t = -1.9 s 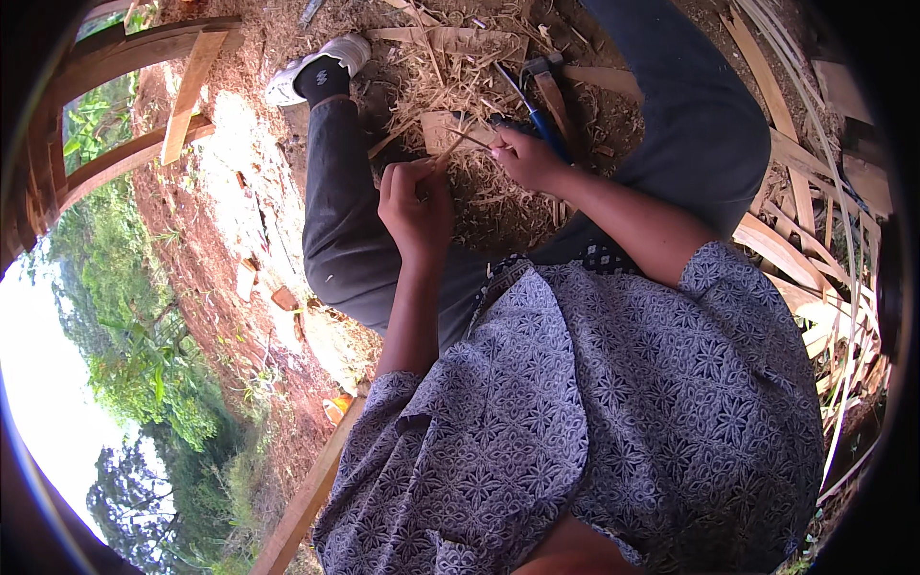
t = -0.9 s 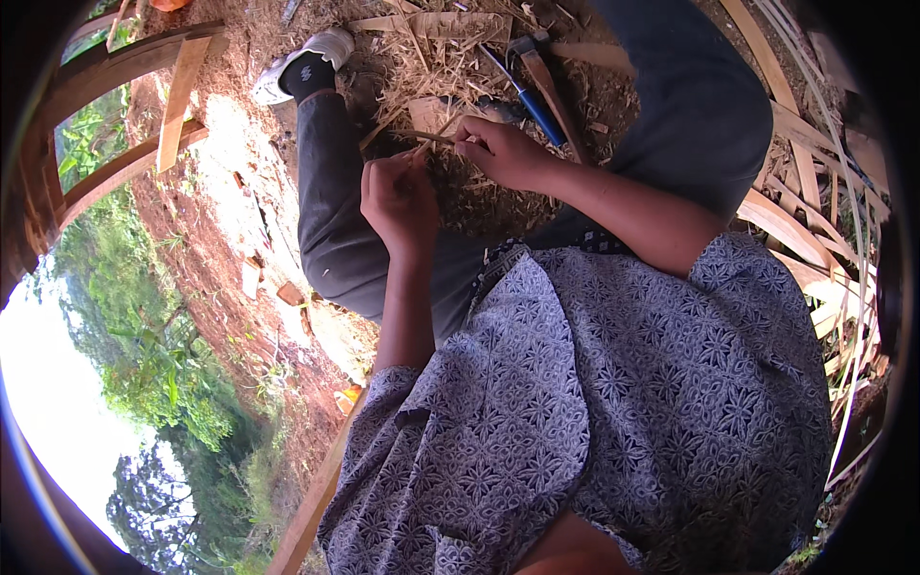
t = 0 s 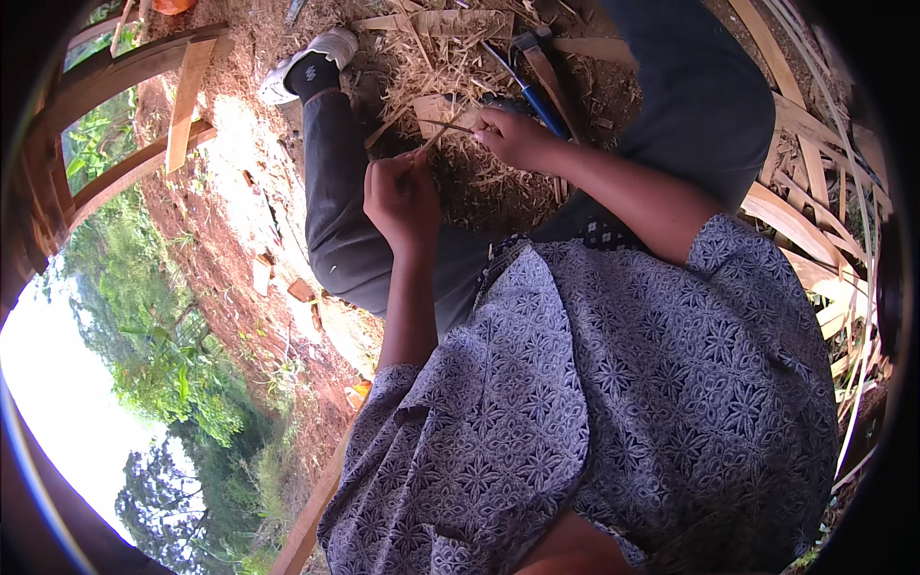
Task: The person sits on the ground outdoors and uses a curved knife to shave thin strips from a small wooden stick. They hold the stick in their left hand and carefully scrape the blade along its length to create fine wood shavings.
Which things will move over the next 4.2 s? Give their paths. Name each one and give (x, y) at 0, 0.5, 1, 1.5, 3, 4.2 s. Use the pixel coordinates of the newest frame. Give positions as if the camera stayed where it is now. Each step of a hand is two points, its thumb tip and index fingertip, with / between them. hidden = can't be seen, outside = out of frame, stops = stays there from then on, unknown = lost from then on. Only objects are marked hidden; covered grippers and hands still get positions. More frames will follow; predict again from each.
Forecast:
curved knife with wooden handle: (470, 132) (495, 122) (475, 126) (459, 135) (481, 122) (472, 100)
thin pale wooden stick: (438, 134) (438, 132) (439, 134) (438, 134) (440, 132) (404, 116)
left hand: (419, 153)/(411, 165) (422, 150)/(413, 160) (421, 154)/(413, 162) (423, 150)/(415, 159) (425, 152)/(417, 161) (406, 115)/(394, 126)
right hand: (475, 134)/(479, 130) (494, 128)/(499, 127) (482, 129)/(485, 126) (474, 136)/(478, 134) (484, 126)/(489, 123) (482, 107)/(486, 107)

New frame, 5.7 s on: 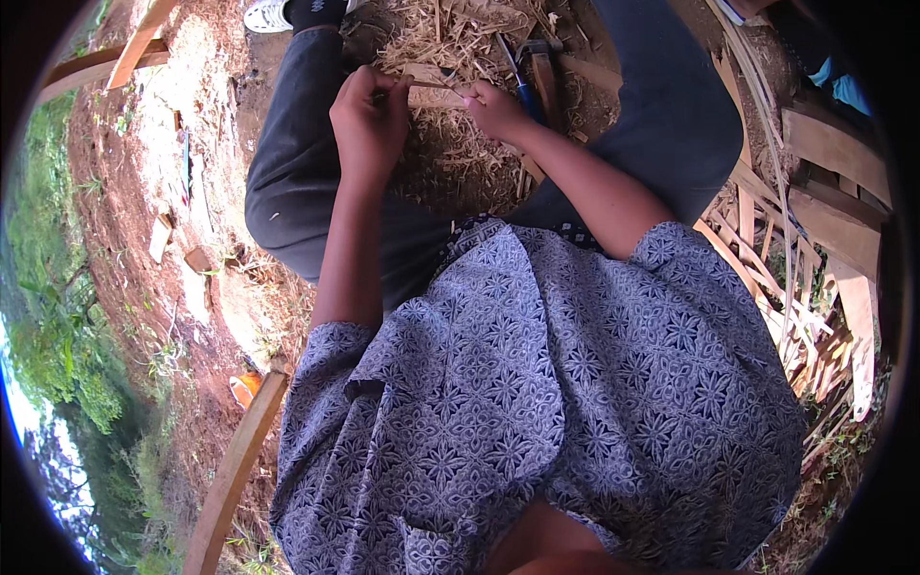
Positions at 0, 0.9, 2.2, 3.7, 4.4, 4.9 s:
curved knife with wooden handle: (460, 92) (451, 111) (451, 108) (448, 108) (434, 104) (456, 103)
thin pale wooden stick: (417, 83) (442, 114) (432, 107) (429, 102) stops
left hand: (405, 80)/(391, 93) (430, 134)/(422, 137) (417, 124)/(404, 132) (410, 116)/(395, 124) stops

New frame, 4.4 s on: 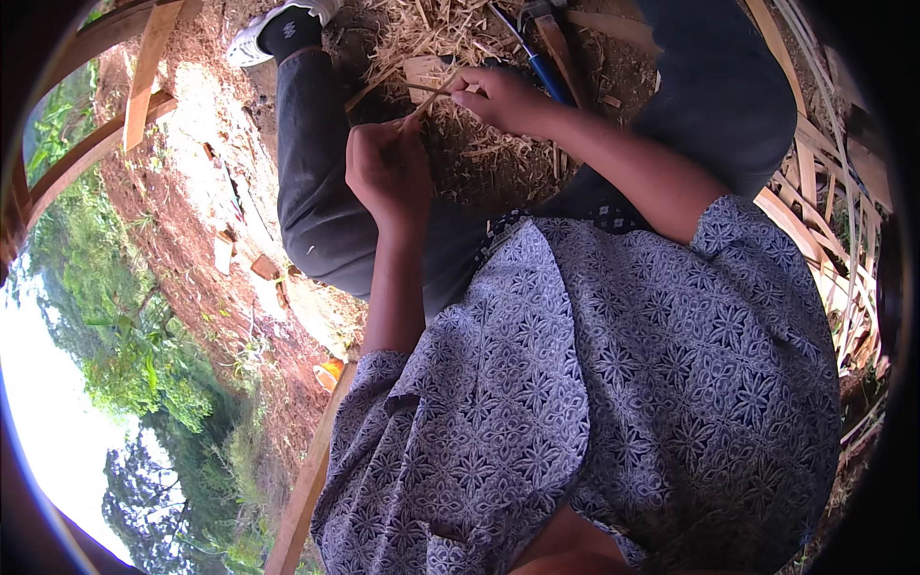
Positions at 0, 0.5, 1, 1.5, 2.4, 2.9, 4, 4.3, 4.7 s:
curved knife with wooden handle: (447, 93) (470, 87) (458, 91) (483, 89) (602, 150) (816, 311) (649, 358) (710, 180) (572, 190)
thin pale wooden stick: (428, 101) (429, 100) (426, 101) (426, 100) (355, 333) (431, 384) (422, 412) (515, 293) (520, 279)
left hand: (414, 118)/(400, 134) (411, 120)/(400, 133) (412, 120)/(399, 138) (398, 121)/(390, 138) (282, 381)/(275, 376) (340, 414)/(307, 396) (336, 447)/(386, 418) (471, 358)/(460, 340) (520, 367)/(522, 355)
right hand: (463, 98)/(466, 96) (468, 95)/(471, 95) (453, 107)/(454, 104) (487, 94)/(490, 96) (619, 113)/(509, 99) (823, 309)/(786, 210) (597, 371)/(600, 324) (662, 140)/(658, 172) (529, 174)/(512, 159)

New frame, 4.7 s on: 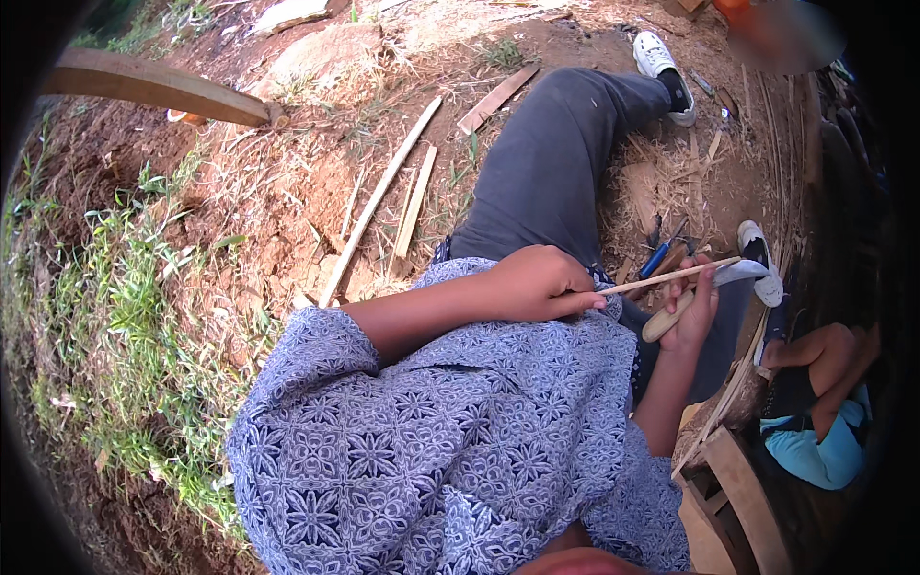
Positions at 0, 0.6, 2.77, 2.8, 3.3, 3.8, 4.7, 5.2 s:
curved knife with wooden handle: (697, 290) (712, 269) (742, 327) (743, 327) (740, 301) (732, 299) (770, 321) (769, 318)
thin pale wooden stick: (664, 277) (708, 262) (723, 304) (724, 304) (708, 281) (708, 279) (720, 301) (716, 304)
thin tan wooden stick: (352, 204) (353, 196) (781, 352) (779, 354) (777, 349) (776, 337) (793, 367) (788, 373)
left hand: (601, 307)/(570, 306) (352, 202)/(338, 198) (699, 302)/(707, 290) (698, 306)/(706, 293) (687, 290)/(700, 280) (689, 294)/(698, 286) (681, 311)/(693, 304) (688, 309)/(695, 305)
right hand: (712, 267)/(698, 254) (729, 244)/(717, 232) (742, 297)/(731, 280) (743, 298)/(733, 281) (727, 274)/(723, 258) (721, 274)/(718, 254) (770, 286)/(765, 273) (774, 283)/(762, 274)

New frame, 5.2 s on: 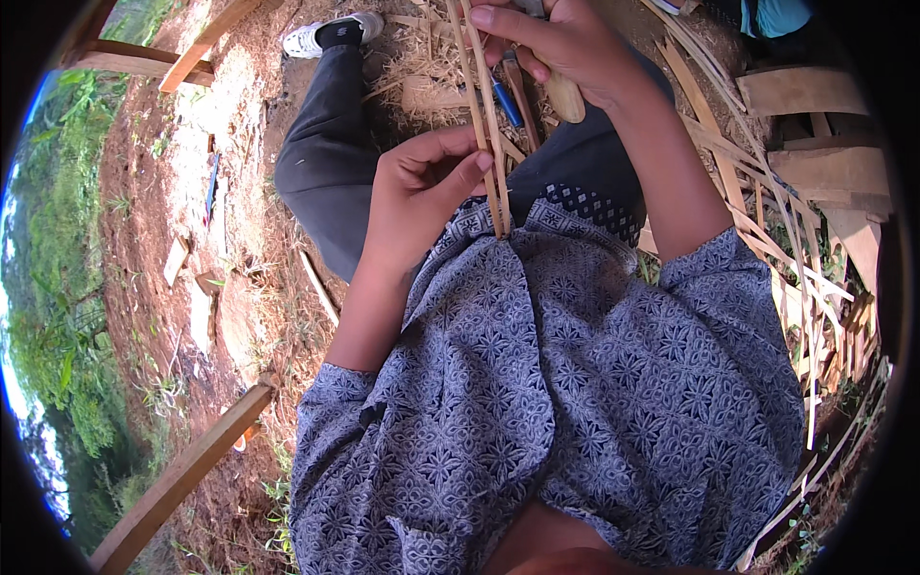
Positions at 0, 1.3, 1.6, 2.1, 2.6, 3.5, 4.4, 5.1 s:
curved knife with wooden handle: (538, 20) (521, 6) (528, 7) (529, 35) (513, 23) (486, 11) outside outside
thin pale wooden stick: (490, 112) (480, 103) (483, 106) (486, 114) (478, 112) (467, 100) (464, 50) (461, 31)
thin tan wooden stick: (477, 115) (471, 106) (474, 109) (478, 117) (471, 115) (458, 105) (453, 56) (451, 36)
left hand: (485, 157)/(491, 137) (485, 146)/(490, 121) (488, 149)/(493, 124) (486, 144)/(493, 122) (482, 149)/(483, 122) (478, 142)/(479, 127) (482, 118)/(485, 88) (442, 14)/outside
right hand: (472, 13)/(471, 24) (458, 5)/outside (464, 1)/outside (454, 3)/outside (446, 21)/outside (432, 23)/(420, 6) outside outside

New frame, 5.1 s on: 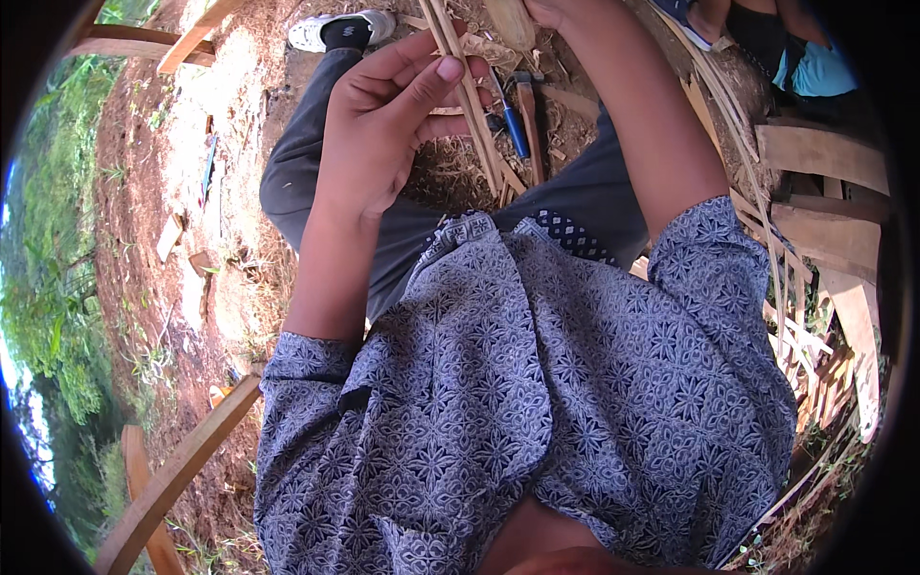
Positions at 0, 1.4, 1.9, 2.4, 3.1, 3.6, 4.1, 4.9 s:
curved knife with wooden handle: (503, 11) (499, 8) outside outside outside stops
thin pale wooden stick: (469, 79) (459, 78) (451, 53) (454, 52) (457, 61) stops
thin tan wooden stick: (459, 83) (449, 81) (439, 57) (442, 56) (445, 65) stops
left hand: (451, 65)/(464, 34) (451, 82)/(451, 50) (460, 100)/(462, 74) (466, 102)/(465, 68) (465, 100)/(468, 66) (464, 104)/(464, 69) stops

